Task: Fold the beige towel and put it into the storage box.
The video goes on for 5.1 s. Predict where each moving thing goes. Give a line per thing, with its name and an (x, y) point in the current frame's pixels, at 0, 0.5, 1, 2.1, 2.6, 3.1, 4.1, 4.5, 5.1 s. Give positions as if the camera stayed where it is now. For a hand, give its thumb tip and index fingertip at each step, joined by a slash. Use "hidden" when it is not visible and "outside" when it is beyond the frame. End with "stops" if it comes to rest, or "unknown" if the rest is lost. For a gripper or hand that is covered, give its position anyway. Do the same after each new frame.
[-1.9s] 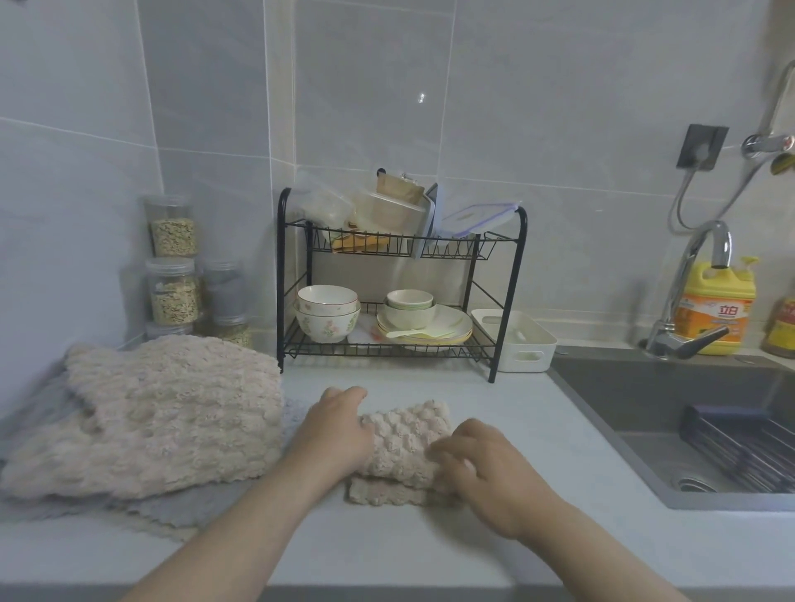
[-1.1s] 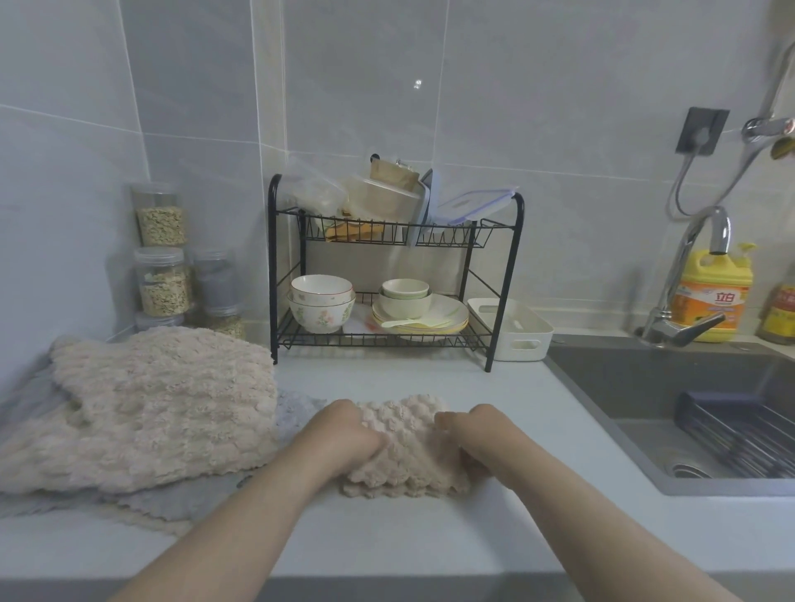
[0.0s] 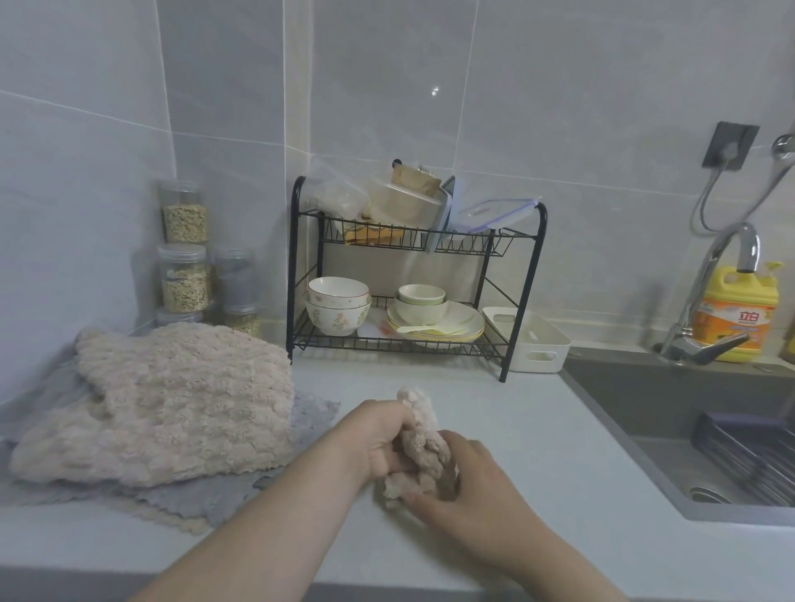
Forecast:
beige textured towel: (419, 449) (413, 460) (406, 448) (463, 224) (597, 123) outside hidden hidden hidden
left hand: (408, 438)/(425, 432) (410, 441)/(423, 394) (401, 466)/(407, 388) (443, 192)/(440, 185) outside/(574, 98) outside unknown
right hand: (402, 494)/(420, 452) (427, 485)/(419, 483) (403, 475)/(423, 462) (518, 204)/(513, 166) (684, 85)/(682, 65) outside unknown

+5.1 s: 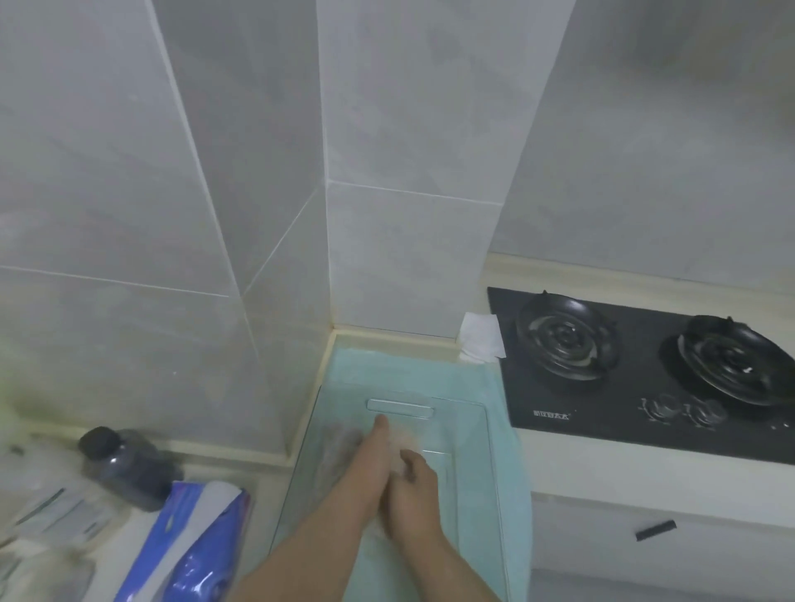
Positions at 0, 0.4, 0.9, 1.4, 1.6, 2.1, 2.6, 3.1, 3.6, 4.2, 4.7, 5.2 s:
beige textured towel: (400, 457) (378, 483) (361, 450) (367, 458) (367, 459) (366, 490) (366, 490) hidden hidden hidden hidden hidden
left hand: (388, 403)/(409, 445) (357, 427)/(380, 443) (349, 460)/(350, 443) (363, 479)/(376, 497) (365, 479)/(378, 497) (244, 440)/(271, 431) outside unknown
right hand: (377, 478)/(383, 473) (388, 456)/(362, 457) (363, 455)/(343, 448) (385, 452)/(377, 461) (383, 451)/(371, 470) (399, 429)/(387, 425) (338, 551)/(310, 513) unknown

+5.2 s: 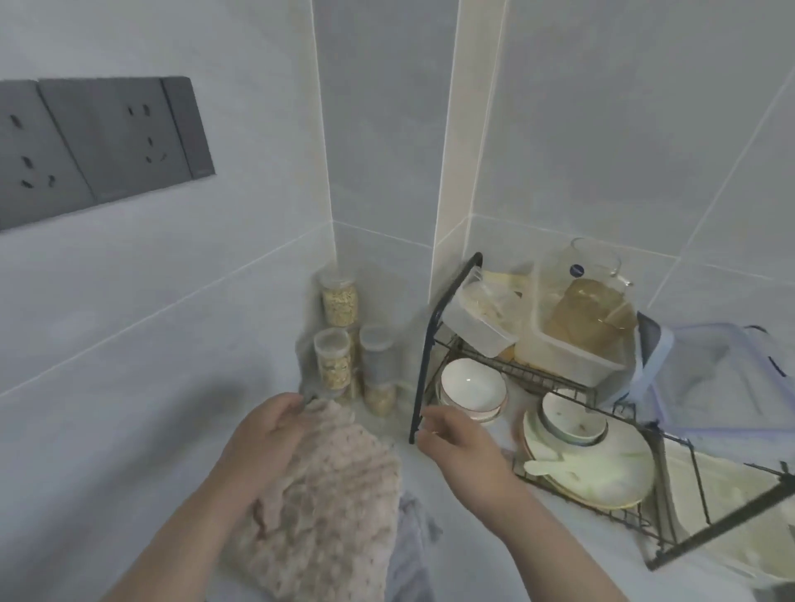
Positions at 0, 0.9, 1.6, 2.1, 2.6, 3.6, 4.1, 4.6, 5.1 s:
beige textured towel: (329, 503) (324, 503) (300, 574) outside outside outside outside outside outside
left hand: (316, 406)/(320, 402) (308, 448)/(301, 441) (286, 485)/(266, 486) outside (516, 591)/(532, 551) outside/(504, 587) outside outside/(497, 591) (476, 495)/(476, 503)
right hand: (418, 433)/(412, 419) (364, 436)/(368, 435) (397, 534)/(407, 545) outside outside outside outside outside (649, 597)/outside

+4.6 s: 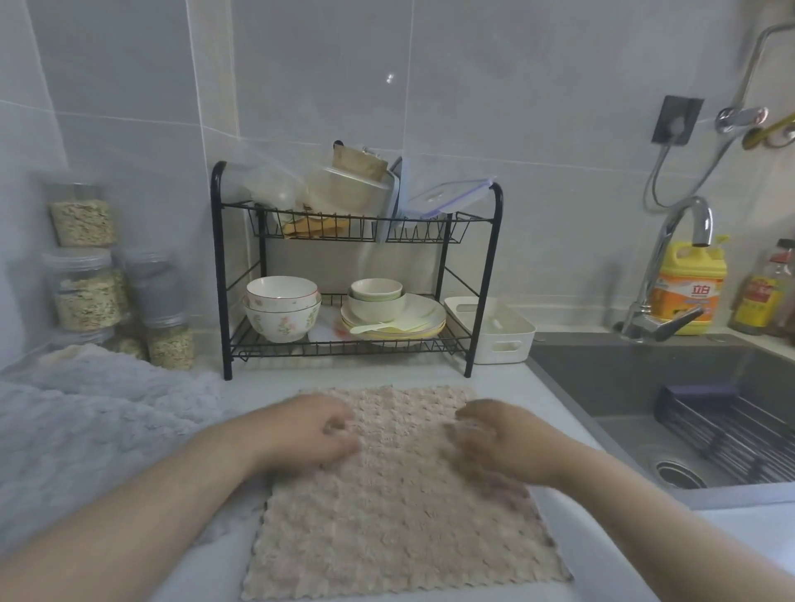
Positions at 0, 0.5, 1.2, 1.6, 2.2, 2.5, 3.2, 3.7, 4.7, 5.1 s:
beige textured towel: (402, 490) (402, 472) (417, 492) (421, 520) (413, 516) (414, 518) (429, 502) (436, 488) (369, 496) (343, 505)
left hand: (361, 446)/(357, 425) (314, 381)/(316, 386) (300, 414)/(311, 425) (295, 529)/(296, 546) (278, 537)/(290, 553) (321, 473)/(329, 473) (396, 496)/(406, 459) (433, 515)/(437, 472) (398, 427)/(386, 433) (306, 447)/(305, 452)
right hand: (455, 431)/(452, 408) (472, 381)/(470, 392) (549, 420)/(534, 425) (574, 531)/(559, 538) (569, 538)/(581, 559) (541, 472)/(527, 476) (498, 438)/(523, 474) (505, 432)/(511, 398) (424, 525)/(408, 442) (403, 521)/(380, 466)

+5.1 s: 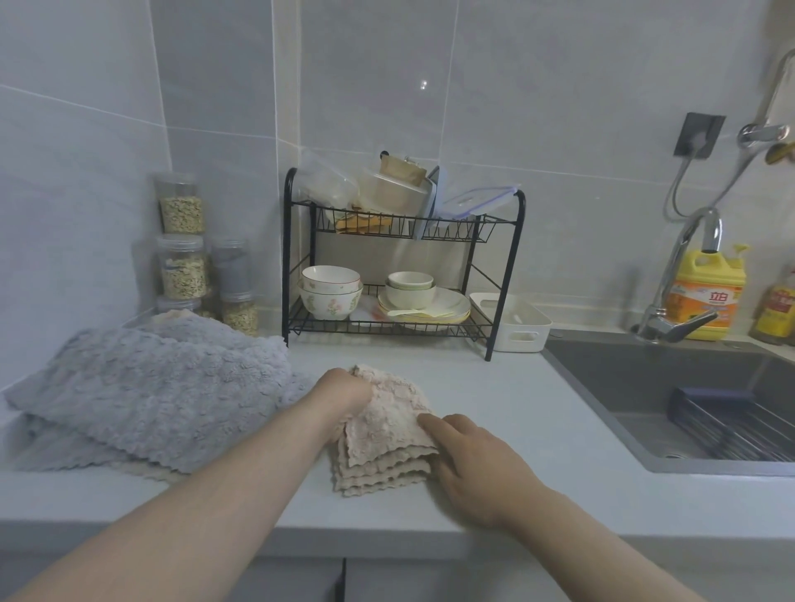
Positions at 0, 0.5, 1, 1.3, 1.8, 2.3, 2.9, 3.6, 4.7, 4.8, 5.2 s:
beige textured towel: (385, 434) (383, 439) (392, 436) (389, 443) (386, 443) (407, 448) (423, 443) (411, 427) (413, 436) stops
left hand: (355, 394)/(355, 396) (359, 384)/(350, 358) (396, 454)/(394, 401) (389, 452)/(383, 394) (389, 457)/(378, 395) (398, 401)/(406, 382) (388, 449)/(394, 418) (384, 418)/(374, 392) (387, 436)/(386, 431) (390, 418)/(374, 433) (391, 435)/(378, 425)
right hand: (431, 446)/(414, 407) (438, 459)/(412, 422) (429, 428)/(416, 406) (407, 426)/(401, 390) (406, 423)/(410, 403) (441, 413)/(422, 409) (442, 447)/(440, 396) (436, 423)/(448, 395) (446, 456)/(434, 434) (442, 448)/(434, 445) (428, 433)/(439, 417)

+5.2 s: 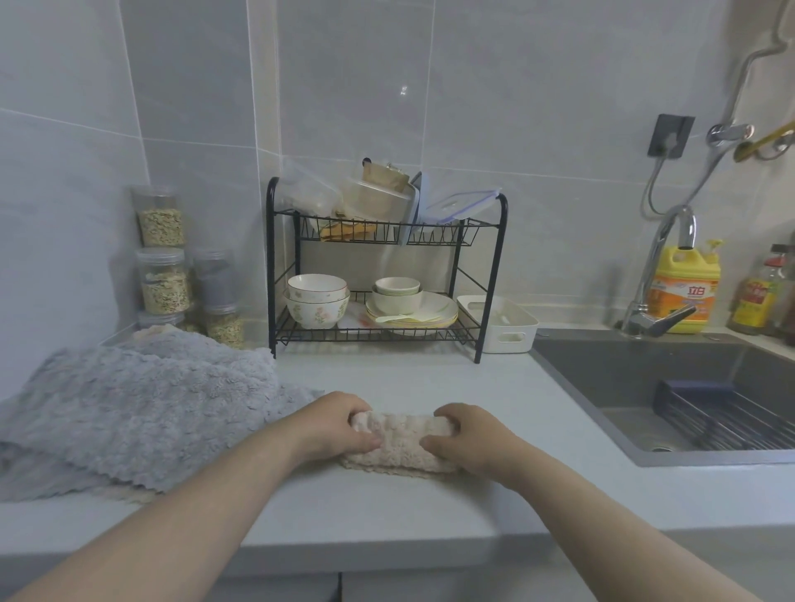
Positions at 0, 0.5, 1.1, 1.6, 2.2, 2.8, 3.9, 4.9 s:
beige textured towel: (400, 443) (403, 420) (393, 299) (418, 160) outside hidden hidden outside
left hand: (382, 443)/(369, 434) (372, 427)/(371, 403) (367, 301)/(358, 278) (400, 153)/(382, 138) outside unknown
right hand: (420, 439)/(430, 422) (432, 429)/(443, 409) (421, 311)/(428, 291) (426, 169)/(438, 139) outside unknown

